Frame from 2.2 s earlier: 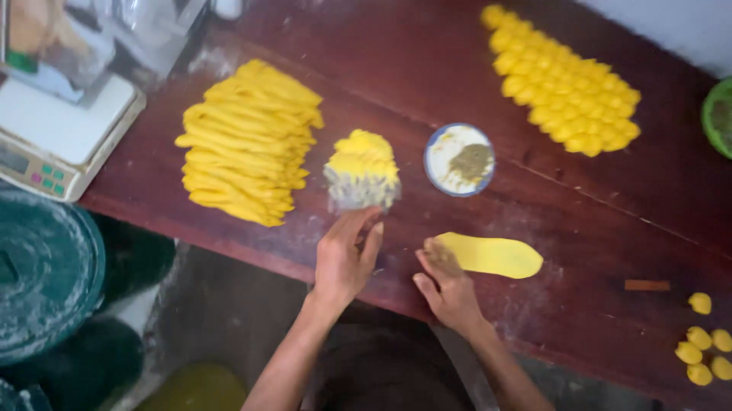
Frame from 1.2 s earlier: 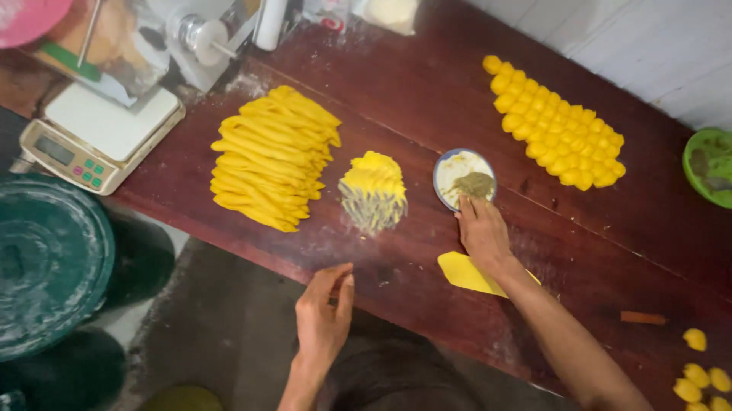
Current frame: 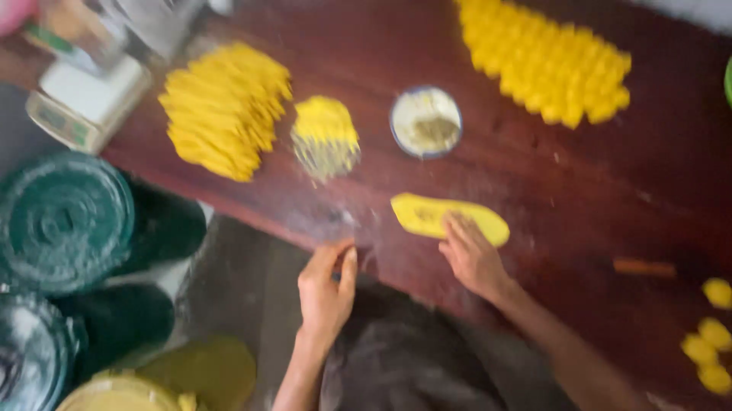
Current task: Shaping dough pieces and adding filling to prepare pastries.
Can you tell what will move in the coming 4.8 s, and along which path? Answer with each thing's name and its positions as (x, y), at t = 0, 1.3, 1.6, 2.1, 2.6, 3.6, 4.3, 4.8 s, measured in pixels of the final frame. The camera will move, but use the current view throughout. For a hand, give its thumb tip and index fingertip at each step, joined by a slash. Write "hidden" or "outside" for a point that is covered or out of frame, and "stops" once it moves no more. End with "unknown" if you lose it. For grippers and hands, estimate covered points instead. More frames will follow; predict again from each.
yellow dough piece: (450, 219) (440, 231) (450, 226) (451, 231) (436, 235) (430, 235) stops
left hand: (352, 254)/(356, 242) (403, 218)/(407, 204) (413, 220)/(419, 212) (405, 210)/(402, 210) (430, 243)/(435, 195) (419, 236)/(429, 200) (418, 229)/(426, 196) (427, 227)/(432, 187)
right hand: (439, 243)/(443, 221) (460, 267)/(471, 248) (481, 227)/(479, 209) (489, 234)/(499, 225) (428, 248)/(455, 194) (431, 241)/(447, 204) (428, 252)/(445, 202) (432, 230)/(450, 186)

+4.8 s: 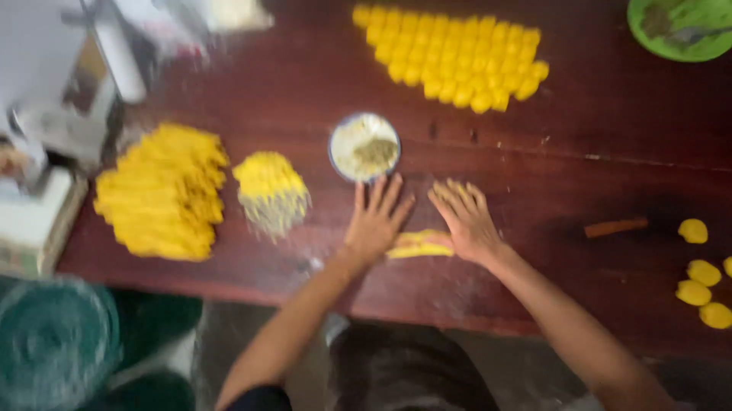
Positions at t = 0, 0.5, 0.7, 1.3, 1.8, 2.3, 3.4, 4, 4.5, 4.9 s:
yellow dough piece: (420, 244) (429, 239) (443, 260) (210, 192) (147, 151) hidden hidden hidden hidden hidden
yellow dough piece: (397, 72) (397, 72) (397, 72) (397, 72) (397, 72) (397, 72) (265, 253) (315, 264) (272, 327) (211, 333)
left hand: (417, 239)/(413, 198) (419, 258)/(407, 221) (426, 290)/(424, 260) (191, 213)/(188, 183) (164, 166)/(149, 136) (366, 105)/(369, 89) (278, 240)/(285, 260) (321, 248)/(323, 269) (278, 302)/(278, 329) (242, 306)/(242, 329)
right hand: (423, 240)/(430, 193) (433, 248)/(440, 213) (457, 263)/(458, 254) (247, 201)/(239, 183) (380, 224)/(372, 205) (473, 226)/(483, 213) (271, 258)/(277, 247) (336, 254)/(336, 246) (314, 241)/(311, 194) (301, 249)/(292, 204)

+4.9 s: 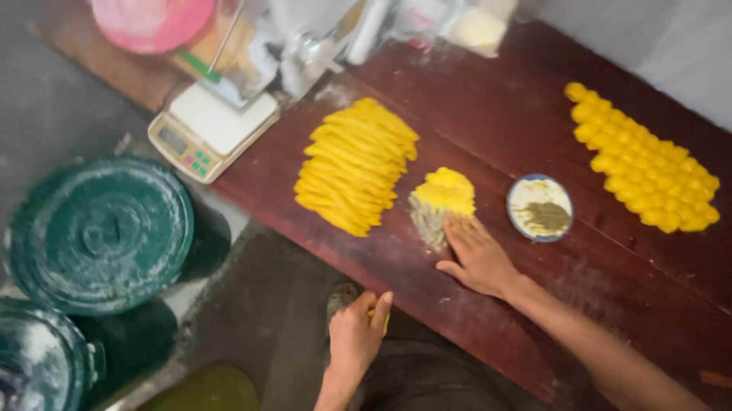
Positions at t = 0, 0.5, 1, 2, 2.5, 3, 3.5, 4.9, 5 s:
yellow dough piece: (377, 316) (457, 326) (535, 336) (553, 291) (554, 306) (529, 289) (541, 289) (547, 295) (547, 295)
left hand: (387, 299)/(376, 320) (378, 296)/(367, 316) (524, 325)/(512, 327) (522, 288)/(538, 288) (516, 294)/(529, 292) (497, 281)/(506, 281) (496, 278)/(494, 265) (455, 255)/(460, 242) (465, 258)/(468, 243)
right hand: (439, 266)/(447, 222) (429, 255)/(437, 213) (589, 346)/(568, 306) (526, 323)/(565, 300) (493, 329)/(525, 302) (489, 327)/(504, 298) (453, 306)/(481, 276) (496, 312)/(515, 282) (487, 319)/(510, 278)

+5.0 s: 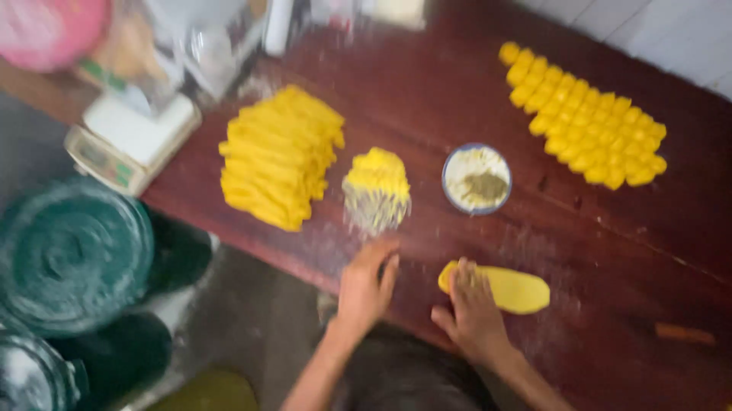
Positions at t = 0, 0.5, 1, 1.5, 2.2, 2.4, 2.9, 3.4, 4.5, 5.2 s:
yellow dough piece: (495, 288) (495, 288) (495, 288) (495, 288) (495, 288) (495, 288) (495, 288) (480, 280) (489, 293) (465, 293)
left hand: (393, 264)/(395, 247) (386, 300)/(384, 283) (330, 277)/(330, 261) (335, 278)/(339, 267) (430, 316)/(435, 303) (409, 304)/(414, 292) (399, 279)/(401, 264) (441, 261)/(439, 255) (471, 283)/(473, 233) (456, 293)/(462, 258)
right hand: (437, 314)/(455, 271) (454, 233)/(475, 199) (462, 211)/(461, 206) (466, 294)/(463, 279) (478, 325)/(498, 288) (479, 339)/(498, 305) (441, 327)/(465, 287) (503, 273)/(507, 260) (477, 283)/(505, 232) (455, 300)/(473, 262)

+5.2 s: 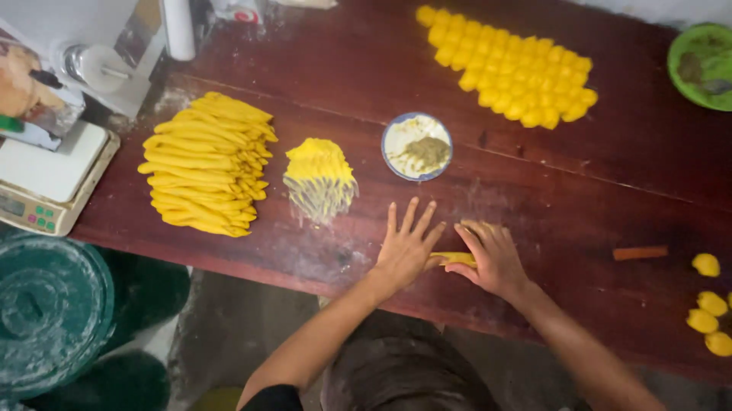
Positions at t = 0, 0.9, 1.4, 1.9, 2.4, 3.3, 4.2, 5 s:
yellow dough piece: (451, 259) (475, 251) (480, 270) (398, 210) hidden hidden hidden hidden
yellow dough piece: (468, 81) (468, 81) (468, 81) (468, 81) (471, 83) (476, 85) (399, 232) (462, 249)
left hand: (445, 261)/(443, 225) (459, 253)/(452, 227) (459, 286)/(469, 262) (363, 233)/(369, 209) (208, 252)/(205, 231) (475, 98)/(471, 80) (392, 218)/(394, 244) (439, 224)/(449, 252)
right hand: (446, 268)/(455, 226) (479, 263)/(485, 241) (495, 273)/(496, 261) (445, 219)/(450, 202) (377, 200)/(378, 175) (564, 214)/(573, 194) (406, 239)/(411, 229) (451, 245)/(455, 250)

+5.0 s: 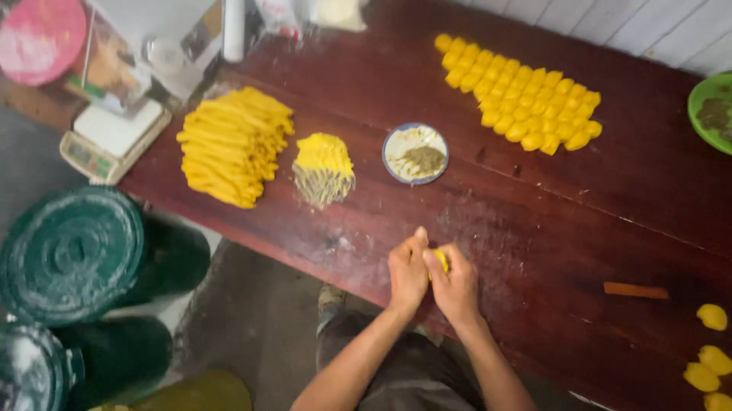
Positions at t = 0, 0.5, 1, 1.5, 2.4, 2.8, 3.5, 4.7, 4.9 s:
yellow dough piece: (439, 261) (351, 274) (234, 294) (247, 289) (470, 272) (479, 257) (476, 270) (470, 258) (478, 263)
left hand: (421, 234)/(428, 263) (348, 245)/(350, 267) (257, 290)/(249, 303) (271, 284)/(264, 292) (460, 270)/(476, 259) (467, 259)/(476, 258) (442, 259)/(458, 256) (428, 243)/(439, 241) (441, 243)/(453, 244)
right hand: (429, 255)/(433, 261) (391, 244)/(386, 246) (338, 224)/(338, 191) (326, 216)/(326, 184) (443, 297)/(466, 273) (448, 287)/(477, 265) (454, 287)/(496, 269) (455, 275)/(505, 256) (428, 279)/(464, 252)

